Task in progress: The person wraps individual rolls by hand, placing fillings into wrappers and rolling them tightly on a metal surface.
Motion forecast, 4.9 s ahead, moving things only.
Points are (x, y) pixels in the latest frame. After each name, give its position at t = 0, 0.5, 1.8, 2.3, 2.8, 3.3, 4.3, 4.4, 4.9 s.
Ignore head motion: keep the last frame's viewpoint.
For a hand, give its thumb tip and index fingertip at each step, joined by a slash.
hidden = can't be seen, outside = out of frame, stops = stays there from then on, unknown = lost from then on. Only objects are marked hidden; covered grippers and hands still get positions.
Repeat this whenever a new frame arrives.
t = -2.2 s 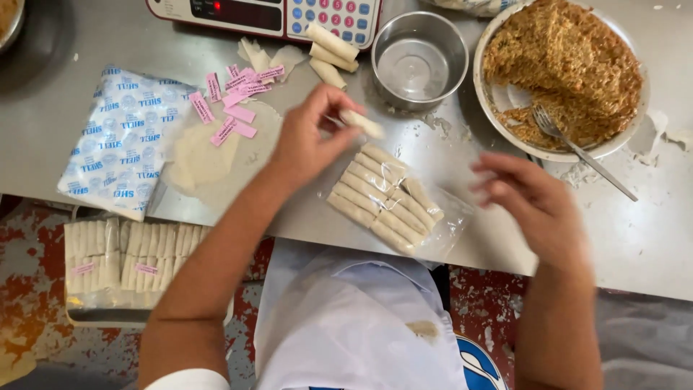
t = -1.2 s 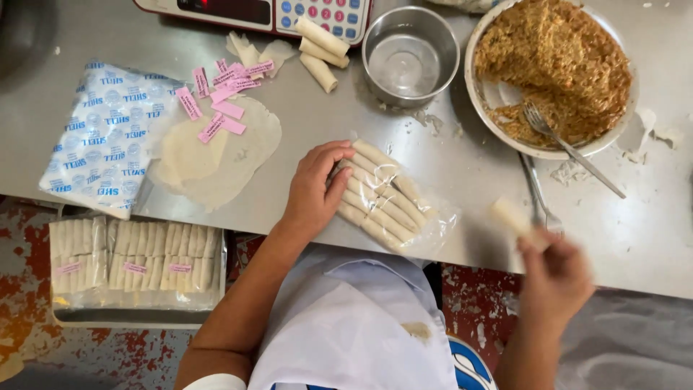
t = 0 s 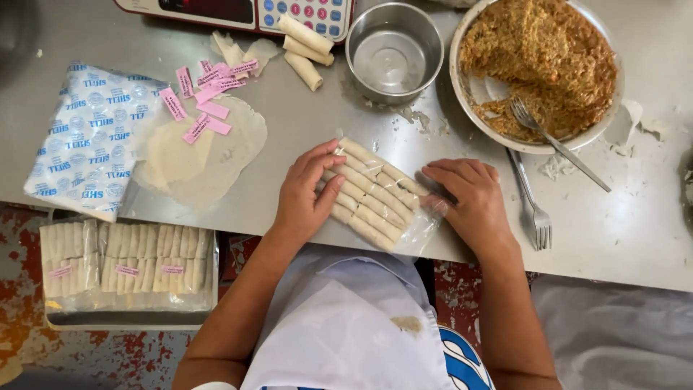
clear bag of spring rolls: (376, 196) (374, 196) outside outside outside (320, 154) (332, 174) stops
pink paper label: (196, 129) (196, 129) (196, 129) (192, 124) (154, 144) (225, 152) (392, 247) (381, 219) (340, 183)
left hand: (341, 176)/(344, 160) (341, 176)/(345, 160) (190, 134)/(182, 125) (188, 134)/(186, 133) (166, 149)/(171, 153) (232, 156)/(233, 152) (380, 220)/(377, 234) (380, 225)/(376, 234) (355, 213)/(346, 186)
right hand: (419, 200)/(422, 172) (427, 209)/(443, 176) outside outside outside (366, 125)/(350, 119) (418, 260)/(402, 236) (396, 249)/(383, 221) (362, 229)/(346, 199)

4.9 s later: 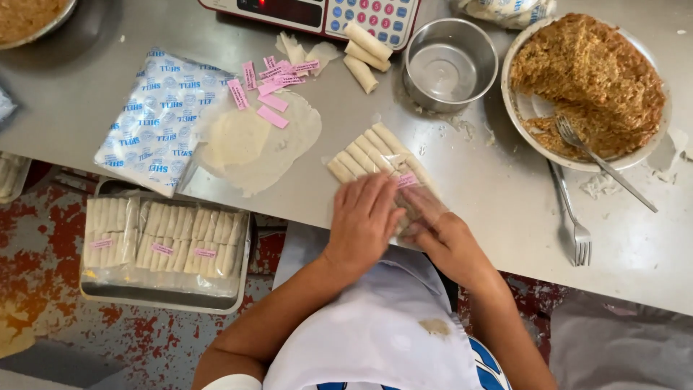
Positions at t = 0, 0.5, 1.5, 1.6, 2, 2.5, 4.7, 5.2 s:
clear bag of spring rolls: (384, 173) (383, 178) (390, 175) (384, 175) (387, 173) (390, 179) (162, 239) (150, 234)
pink paper label: (404, 181) (402, 184) (402, 184) (402, 184) (402, 184) (402, 184) (159, 240) (148, 236)
metal fork: (571, 214) (571, 214) (507, 112) (519, 201) (441, 207) (431, 186) hidden (507, 189)
left hand: (406, 214)/(400, 187) (429, 260)/(418, 229) (425, 214)/(427, 229) (420, 210)/(425, 227) (445, 223)/(451, 213) (408, 202)/(402, 176) (121, 266)/(121, 264) (123, 267)/(94, 275)
right hand: (410, 230)/(398, 200) (564, 233)/(588, 213) (562, 151)/(530, 130) (571, 235)/(546, 213) (476, 238)/(459, 223) (467, 214)/(446, 202) (562, 222)/(563, 222) (551, 222)/(566, 215)

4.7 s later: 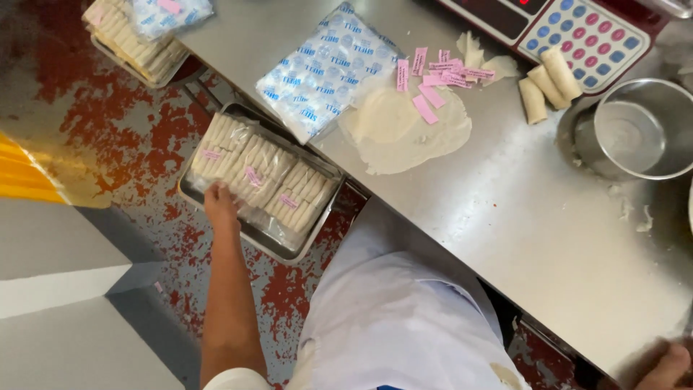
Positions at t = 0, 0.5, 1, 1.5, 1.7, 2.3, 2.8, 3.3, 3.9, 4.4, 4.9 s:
pile of pink labels: (439, 78) (439, 78) (439, 78) (444, 71) (446, 67) (449, 67) (440, 75) (438, 65) (465, 86) (467, 74) (467, 74)
torn wrapper scraps: (483, 61) (483, 61) (483, 61) (483, 61) (483, 61) (483, 61) (464, 55) (483, 43) (518, 22) (528, 22) (498, 40)
round spring roll wrapper: (409, 127) (409, 127) (409, 127) (396, 140) (391, 128) (389, 115) (429, 125) stops
left hand: (219, 185)/(218, 183) (226, 187)/(202, 184) (364, 99)/(348, 91) (373, 95)/(361, 89) (368, 100)/(359, 94) (405, 166)/(396, 157) (414, 107)/(416, 95) (432, 105)/(436, 78) (473, 70)/(468, 53) (490, 27)/(484, 23) (505, 34)/(503, 16)
right hand: (681, 344)/(678, 344) (683, 342)/outside (664, 313)/(688, 303) (378, 123)/(388, 82) (398, 108)/(409, 75) (408, 113)/(409, 91) (474, 64)/(479, 64) (471, 58)/(469, 55) (543, 27)/(549, 18) (554, 31)/(561, 21) (501, 33)/(505, 21)

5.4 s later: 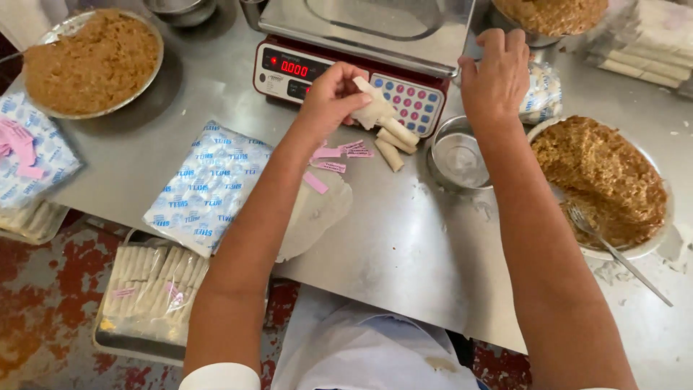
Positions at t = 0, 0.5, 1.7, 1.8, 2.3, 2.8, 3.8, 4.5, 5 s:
pile of pink labels: (336, 155) (336, 155) (336, 155) (336, 155) (336, 155) (322, 150) (350, 141) stops
torn wrapper scraps: (372, 106) (515, 39) hidden hidden hidden hidden hidden hidden hidden
crumpled plastic bag of scraps: (539, 91) (524, 85) (532, 84) (526, 87) (521, 92) stops
round spring roll wrapper: (316, 211) (316, 211) (316, 211) (316, 211) (316, 211) (280, 200) (286, 197) (290, 214) (332, 225)
left hand: (369, 99)/(367, 87) (506, 39)/(508, 27) (542, 44)/(539, 57) (524, 44)/(531, 54) (390, 108)/(398, 92) (308, 224)/(287, 198) (311, 227)/(310, 225) (271, 196)/(274, 193) (327, 206)/(321, 190)
right hand: (456, 64)/(474, 50) (548, 52)/(536, 47) (560, 39)/(559, 46) (546, 42)/(543, 47) (522, 59)/(520, 45) (286, 192)/(283, 165) (324, 181)/(331, 180) (338, 202)/(325, 189) (351, 200)/(340, 189)

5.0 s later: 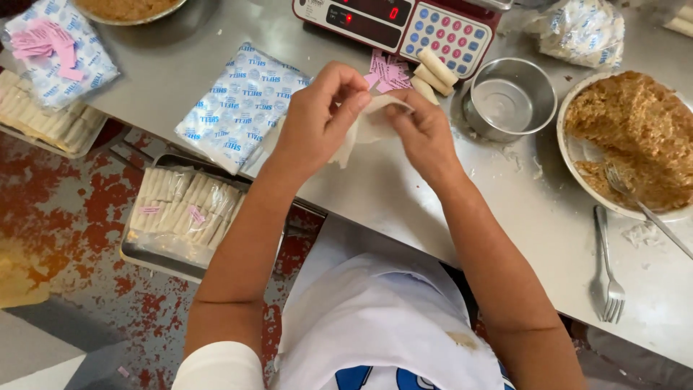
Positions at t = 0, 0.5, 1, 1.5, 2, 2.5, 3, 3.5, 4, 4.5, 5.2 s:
round spring roll wrapper: (368, 121) (473, 135) (485, 219) (464, 199) (467, 201) (456, 200) (442, 210) (437, 209) (451, 207) (437, 196) (454, 204)
torn wrapper piece: hidden (293, 124) (271, 155) stops
torn wrapper piece: hidden hidden hidden (473, 238) (317, 153) (307, 149) stops
small wet wrapper strip: hidden hidden hidden hidden hidden hidden hidden hidden (494, 183) (490, 189) (525, 160)
left hand: (366, 102)/(361, 86) (290, 131)/(293, 126) (483, 193)/(472, 186) (468, 223)/(472, 207) (312, 156)/(318, 144) (441, 223)/(427, 216) (440, 231)/(426, 181) (431, 222)/(423, 182) (471, 221)/(475, 181) (482, 236)/(495, 215) (451, 256)/(458, 207)
right hand: (386, 111)/(376, 99) (525, 111)/(518, 101) (493, 182)/(500, 172) (494, 180)/(479, 172) (501, 154)/(497, 147) (490, 112)/(497, 107) (433, 196)/(438, 158) (426, 195)/(434, 161) (491, 193)/(500, 171) (501, 175)/(509, 180) (654, 216)/(669, 209)

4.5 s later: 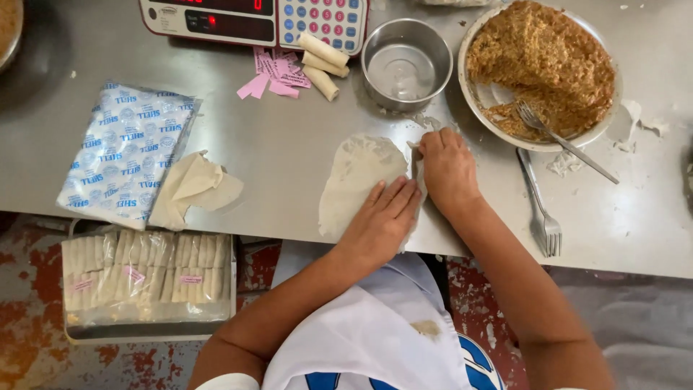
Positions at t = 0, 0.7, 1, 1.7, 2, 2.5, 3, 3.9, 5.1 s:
metal fork: (564, 142) (557, 137) (572, 126) (545, 85) (542, 92) (510, 92) (510, 118) (499, 132) (559, 139)
round spring roll wrapper: (363, 186) (378, 194) (373, 195) (378, 193) (378, 193) (378, 193) (378, 193) (366, 190) (370, 173)
small wet wrapper strip: (417, 160) (436, 127) stops
dollop of brown filling: hidden hidden hidden hidden hidden hidden (487, 97) (367, 219) hidden
left hand: (416, 215)/(422, 191) (390, 245)/(380, 196) (377, 259)/(370, 212) (349, 200)/(348, 179) (351, 202)/(347, 181) (351, 202)/(349, 183) (359, 223)/(355, 198) (364, 229)/(370, 235) (372, 194)/(378, 191)
right hand: (424, 143)/(432, 146) (566, 149)/(578, 137) (619, 160)/(596, 135) (562, 96)/(563, 111) (567, 111)/(563, 107) (538, 126)/(530, 107) (523, 155)/(516, 134) (543, 172)/(530, 152) (400, 208)/(395, 198)

